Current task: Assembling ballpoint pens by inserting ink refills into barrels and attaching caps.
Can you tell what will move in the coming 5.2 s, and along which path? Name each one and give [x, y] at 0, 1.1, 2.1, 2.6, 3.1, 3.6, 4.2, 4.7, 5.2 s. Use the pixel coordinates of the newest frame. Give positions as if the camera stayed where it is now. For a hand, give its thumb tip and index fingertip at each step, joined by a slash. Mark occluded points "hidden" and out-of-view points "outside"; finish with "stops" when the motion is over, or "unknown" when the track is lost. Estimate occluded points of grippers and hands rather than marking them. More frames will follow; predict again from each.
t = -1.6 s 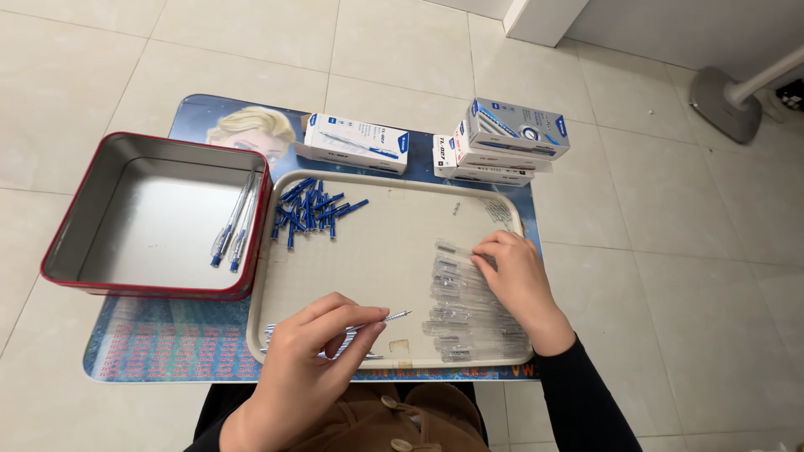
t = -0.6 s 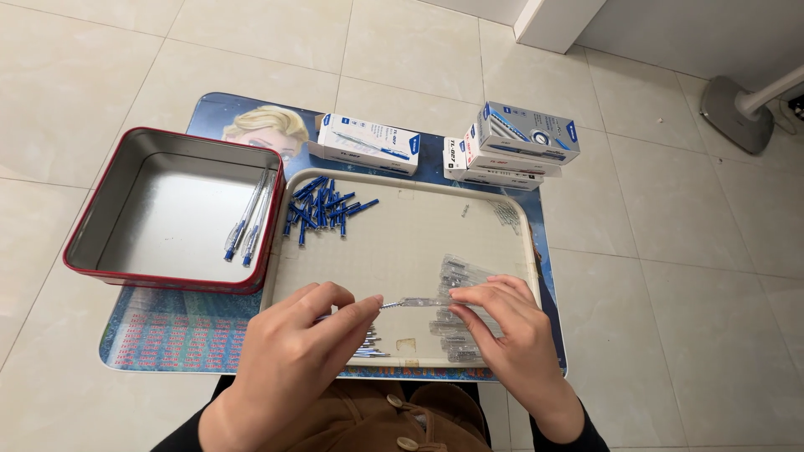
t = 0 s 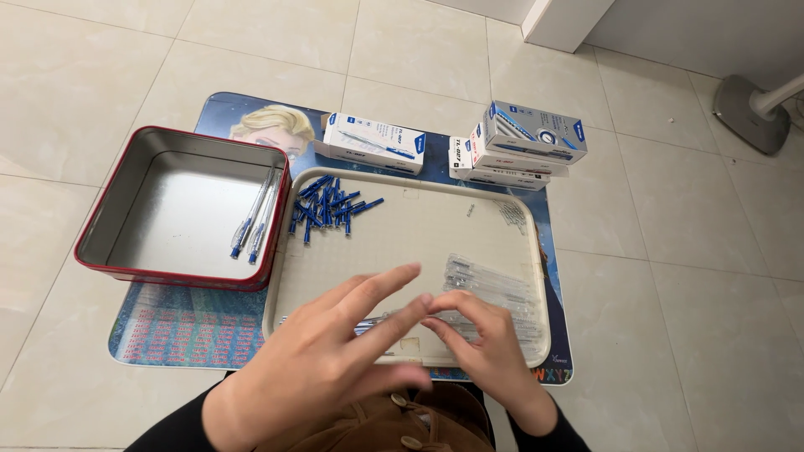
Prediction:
clear pen barrel: [452, 318] [445, 297] [443, 301] [439, 301] [222, 229] [235, 216] stops
thin ink refill: hidden hidden hidden hidden hidden hidden hidden [348, 301] [386, 310]
blue pen cap: hidden [420, 237] [417, 279] [414, 288] [300, 261] [217, 240] stops
left hand: [431, 381]/[431, 301] [397, 248]/[402, 239] [404, 258]/[426, 259] [401, 272]/[421, 279] [214, 244]/[208, 233] [209, 253]/[204, 253] [320, 320]/[316, 320] [336, 306]/[330, 304] [375, 328]/[398, 316]
right hand: [428, 329]/[424, 314] [438, 310]/[442, 295] [438, 313]/[441, 297] [433, 312]/[424, 287] [477, 303]/[515, 244] [528, 287]/[558, 248] [515, 244]/[514, 229] [473, 211]/[466, 206] [478, 232]/[467, 214]

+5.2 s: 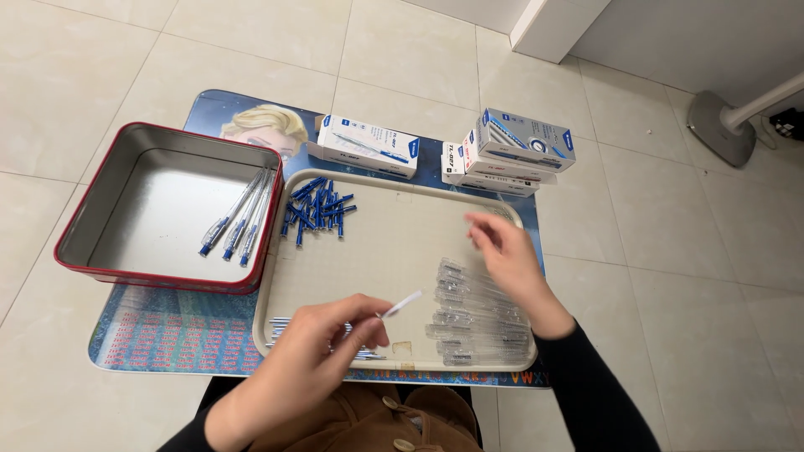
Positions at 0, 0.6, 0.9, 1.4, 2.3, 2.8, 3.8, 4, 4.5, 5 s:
clear pen barrel: hidden hidden hidden hidden [494, 272] [454, 318] [460, 309] [454, 309] [446, 306] [448, 306]
thin ink refill: [387, 314] [432, 335] [431, 333] [416, 339] [361, 303] [379, 303] hidden hidden hidden hidden
left hand: [375, 331]/[399, 320] [416, 370]/[418, 366] [413, 368]/[415, 367] [403, 362]/[408, 362] [351, 319]/[361, 308] [359, 315]/[366, 305] [251, 235]/[243, 223] [205, 238]/[189, 235] [250, 232]/[246, 222] [285, 248]/[286, 247]
right hand: [475, 236]/[464, 217] [459, 300]/[453, 290] [458, 305]/[450, 296] [438, 340]/[423, 318] [495, 283]/[491, 267] [449, 335]/[442, 316] [449, 320]/[445, 304] [440, 322]/[435, 306] stops

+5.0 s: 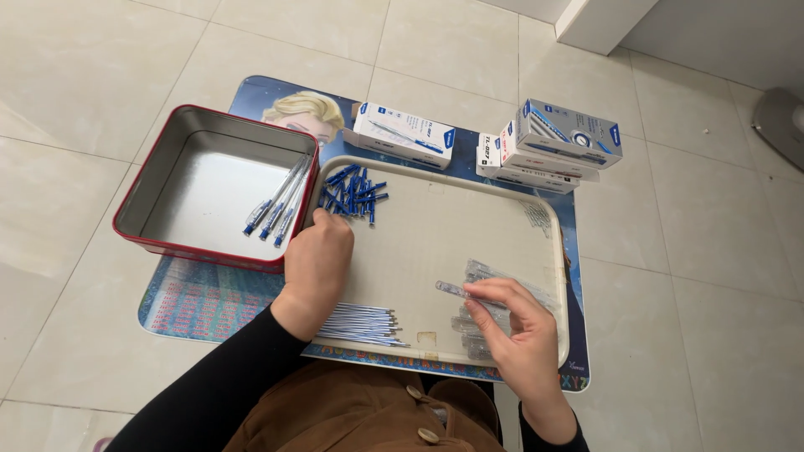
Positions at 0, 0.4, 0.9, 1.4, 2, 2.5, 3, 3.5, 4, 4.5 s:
clear pen barrel: [477, 298] [472, 296] [465, 301] [459, 313] [445, 317] [225, 187] [284, 196] [280, 193] [289, 192] [289, 192]
blue pen cap: hidden [392, 265] [418, 291] [426, 305] [425, 316] [208, 204] [272, 225] stops
left hand: [322, 233]/[323, 232] [369, 278]/[377, 268] [393, 295]/[403, 294] [409, 302]/[429, 295] [412, 326]/[412, 322] [208, 218]/[206, 215] [256, 228]/[251, 231] [267, 205]/[251, 226] [353, 213]/[354, 212] [355, 237]/[359, 232]
right hand: [466, 309]/[462, 294] [463, 308]/[458, 293] [454, 316]/[449, 297] [446, 326]/[442, 306] [444, 328]/[431, 316] [521, 294]/[526, 269] [555, 291]/[557, 279] [557, 286]/[558, 276] [554, 286]/[552, 278] [546, 237]/[549, 234]

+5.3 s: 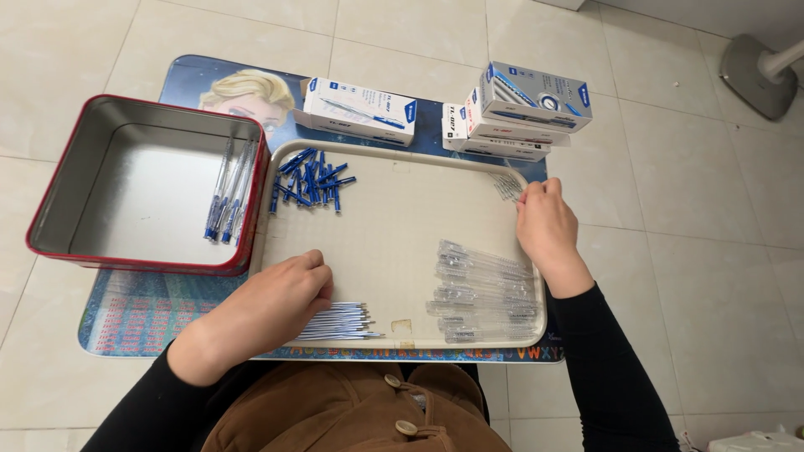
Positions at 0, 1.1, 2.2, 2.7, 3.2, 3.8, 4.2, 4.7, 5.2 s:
clear pen barrel: hidden hidden hidden [482, 257] [459, 307] [451, 316] [431, 334] [461, 300] [431, 305]
thin ink refill: hidden [433, 339] [420, 338] [371, 319] [379, 297] [385, 305] hidden hidden hidden
left hand: [323, 302]/[315, 304] [413, 371]/[430, 356] [405, 361]/[416, 353] [364, 335]/[377, 326] [364, 310]/[375, 293] [358, 320]/[377, 304] [423, 384]/[436, 304] [302, 208]/[304, 210] [343, 247]/[333, 216]
right hand: [523, 205]/[525, 207] [465, 308]/[458, 303] [421, 346]/[423, 338] [484, 270]/[481, 266] [458, 317]/[449, 311] [447, 323]/[437, 318] [426, 339]/[415, 333] [455, 311]/[447, 303] [432, 316]/[424, 307]

